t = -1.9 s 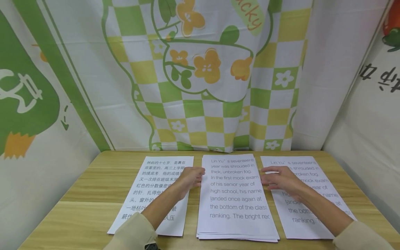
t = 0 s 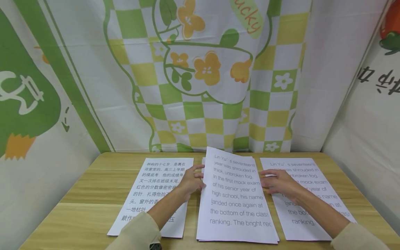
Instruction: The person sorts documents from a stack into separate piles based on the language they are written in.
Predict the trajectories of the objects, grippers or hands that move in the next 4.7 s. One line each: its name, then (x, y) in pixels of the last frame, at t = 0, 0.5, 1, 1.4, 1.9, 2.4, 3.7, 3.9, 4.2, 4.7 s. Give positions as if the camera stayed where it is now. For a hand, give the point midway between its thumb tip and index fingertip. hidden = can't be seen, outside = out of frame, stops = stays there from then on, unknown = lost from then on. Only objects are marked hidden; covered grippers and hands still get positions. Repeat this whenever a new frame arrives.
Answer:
white sheet with English text: (235, 192) (236, 192) (236, 193) (238, 194) (240, 195) (242, 195) (256, 195) (258, 195) (261, 195) (268, 195)
left hand: (199, 175) (201, 176) (200, 177) (201, 177) (202, 178) (204, 178) (217, 176) (219, 176) (222, 176) (227, 178)
right hand: (254, 176) (256, 176) (255, 176) (257, 177) (258, 176) (261, 177) (273, 176) (275, 176) (279, 176) (285, 176)

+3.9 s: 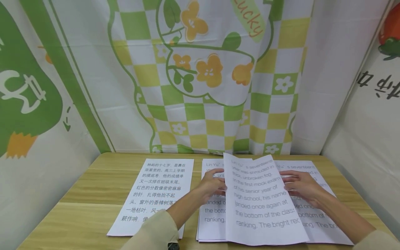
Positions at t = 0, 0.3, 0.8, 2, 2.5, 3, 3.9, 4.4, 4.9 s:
white sheet with English text: (258, 197) (261, 197) (268, 197) (281, 198) (289, 196) (295, 195) (302, 195) stops
left hand: (219, 177) (222, 178) (228, 179) (240, 181) (248, 181) (255, 182) (265, 182) stops
right hand: (275, 178) (279, 178) (285, 178) (297, 178) (302, 176) (308, 177) (319, 175) stops

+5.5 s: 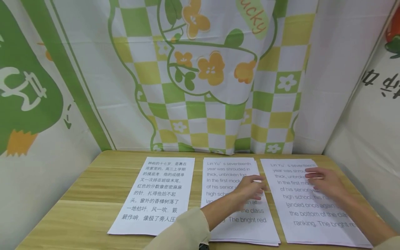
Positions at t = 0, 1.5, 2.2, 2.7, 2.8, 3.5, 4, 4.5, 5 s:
left hand: (258, 181) (221, 173) (209, 172) (203, 172) stops
right hand: (299, 173) (264, 176) (258, 178) (257, 177) stops

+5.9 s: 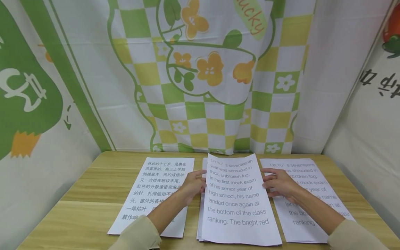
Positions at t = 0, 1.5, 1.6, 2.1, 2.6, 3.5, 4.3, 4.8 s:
white sheet with English text: (238, 195) (243, 194) (244, 194) (250, 195) (256, 194) (268, 194) (275, 193) (281, 192)
left hand: (201, 177) (205, 176) (206, 177) (211, 176) (217, 177) (227, 177) (233, 176) (240, 176)
right hand: (255, 176) (262, 175) (262, 174) (266, 174) (271, 174) (283, 174) (290, 173) (295, 173)

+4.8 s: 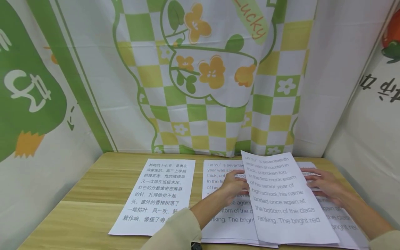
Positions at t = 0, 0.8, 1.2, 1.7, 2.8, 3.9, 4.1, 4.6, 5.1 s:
white sheet with English text: (282, 195) (291, 196) (296, 196) (301, 195) (304, 196) stops
left hand: (241, 178) (249, 179) (257, 179) (262, 181) (267, 177) (267, 179) (264, 179) (250, 178) (230, 179)
right hand: (296, 175) (301, 176) (304, 175) (312, 175) (320, 174) (321, 175) (318, 173) (296, 173) (281, 177)

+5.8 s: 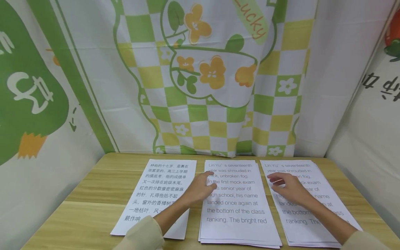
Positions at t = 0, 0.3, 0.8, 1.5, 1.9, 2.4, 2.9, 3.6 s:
left hand: (210, 177) (207, 176) (202, 176) stops

